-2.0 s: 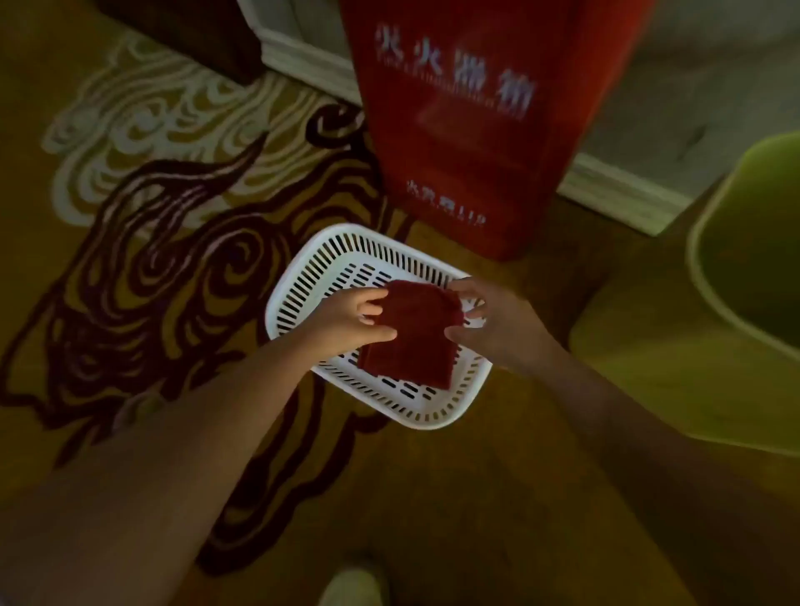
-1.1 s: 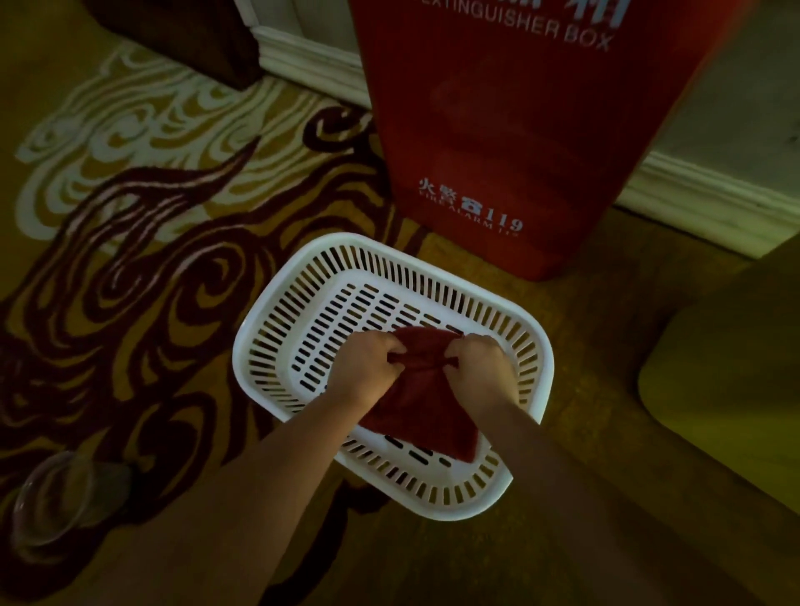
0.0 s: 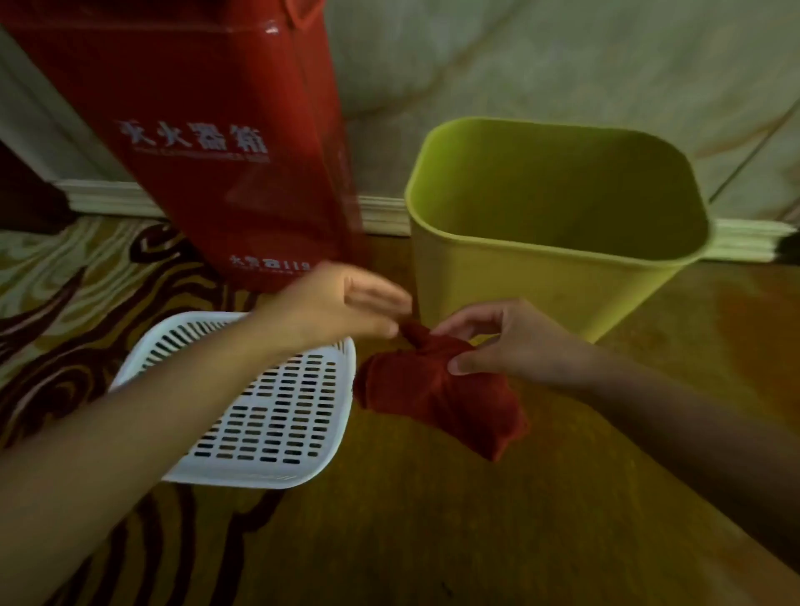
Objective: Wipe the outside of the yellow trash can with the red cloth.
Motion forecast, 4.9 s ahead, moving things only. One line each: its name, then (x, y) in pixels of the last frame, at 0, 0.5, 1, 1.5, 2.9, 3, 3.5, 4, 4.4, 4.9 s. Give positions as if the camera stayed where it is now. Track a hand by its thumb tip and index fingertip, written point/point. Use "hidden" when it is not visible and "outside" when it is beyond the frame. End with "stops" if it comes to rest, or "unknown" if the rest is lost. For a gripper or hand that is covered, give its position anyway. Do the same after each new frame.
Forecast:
red cloth: (444, 390) (539, 401) (657, 376) (581, 204) (599, 258) (616, 263) (578, 222) (687, 314) (675, 174) (666, 229)
yellow trash can: (550, 237) (515, 243) (474, 290) (463, 350) (472, 334) (481, 333) (474, 322) (473, 298) (500, 283) (454, 259)
left hand: (395, 335)/(416, 300) (507, 257)/(529, 247) (534, 179)/(531, 159) (432, 215)/(440, 209) (459, 228)/(487, 195) (476, 247)/(500, 208) (467, 259)/(520, 206) (488, 187)/(496, 183) (595, 104)/(603, 107) (481, 160)/(514, 90)
right hand: (447, 372)/(431, 339) (540, 374)/(532, 340) (679, 359)/(668, 314) (621, 156)/(620, 124) (548, 236)/(565, 192) (581, 229)/(590, 197) (532, 177)/(522, 166) (677, 296)/(665, 254) (624, 134)/(646, 74) (620, 218)/(639, 167)

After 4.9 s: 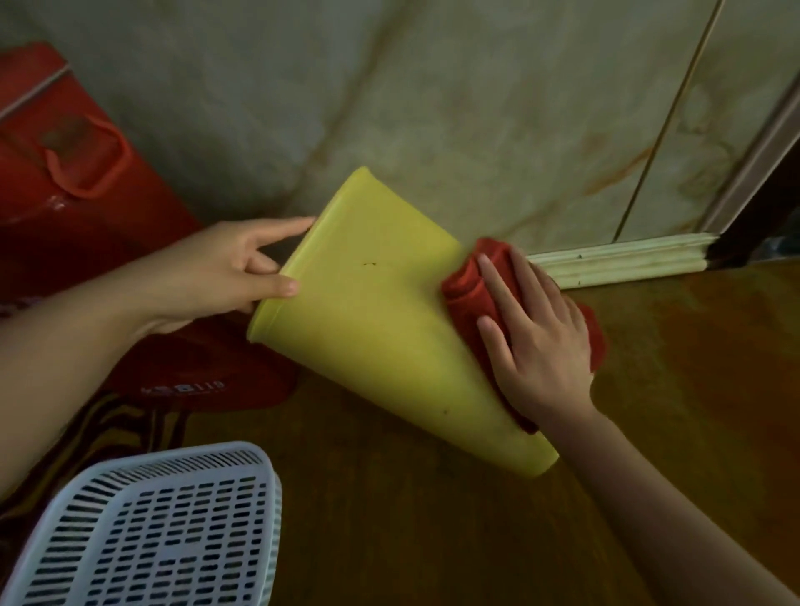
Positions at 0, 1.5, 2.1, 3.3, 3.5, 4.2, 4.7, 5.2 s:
red cloth: (519, 327) (512, 233) (569, 336) (418, 283) (488, 295) (452, 318) (535, 352) (460, 284)
yellow trash can: (400, 319) (433, 301) (411, 312) (420, 291) (400, 286) (378, 324) (399, 310) (393, 292)
left hand: (306, 290)/(326, 210) (430, 234)/(459, 190) (315, 286)/(344, 230) (360, 266)/(386, 208) (359, 331)/(378, 243) (377, 255)/(399, 250) (349, 301)/(365, 298) (365, 262)/(387, 273)
right hand: (479, 312)/(487, 253) (476, 228)/(481, 163) (559, 325)/(569, 289) (361, 315)/(369, 250) (450, 288)/(471, 242) (405, 310)/(438, 241) (547, 333)/(546, 306) (442, 262)/(445, 206)

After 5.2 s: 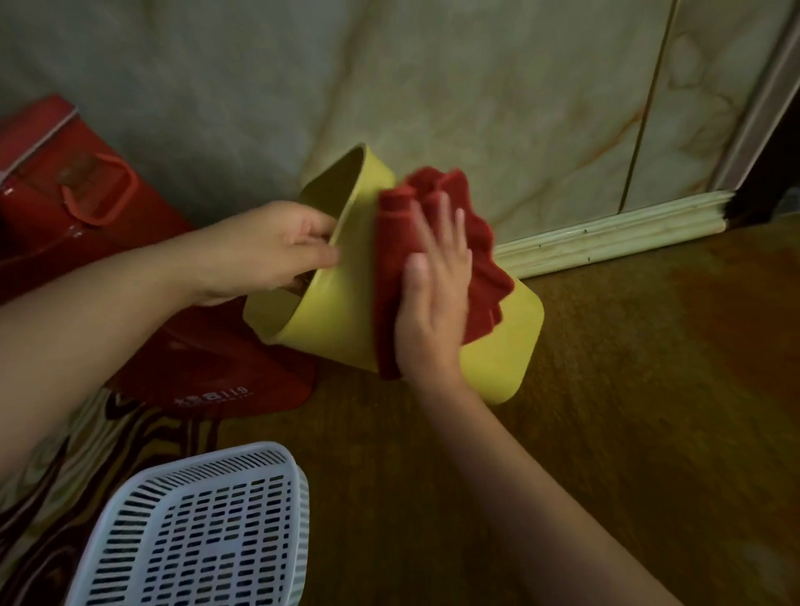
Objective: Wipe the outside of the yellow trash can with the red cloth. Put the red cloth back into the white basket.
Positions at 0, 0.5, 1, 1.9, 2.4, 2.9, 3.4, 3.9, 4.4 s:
red cloth: (438, 266) (486, 316) (511, 349) (533, 390) (493, 435) (430, 492) (407, 524) (282, 529) (165, 511)
yellow trash can: (388, 285) (374, 271) (386, 275) (467, 266) (485, 274) (497, 271) stops
left hand: (346, 255)/(369, 264) (339, 247)/(355, 254) (348, 290)/(363, 241) (442, 316)/(453, 305) (524, 304)/(534, 281) (367, 500)/(375, 454) (392, 528)/(396, 508) (219, 523)/(236, 494) (85, 536)/(92, 511)
right hand: (416, 246)/(415, 193) (438, 315)/(470, 267) (496, 337)/(520, 302) (520, 425)/(508, 389) (489, 466)/(473, 431) (428, 496)/(419, 455) (412, 481)/(406, 461) (314, 498)/(341, 412) (228, 465)/(196, 439)

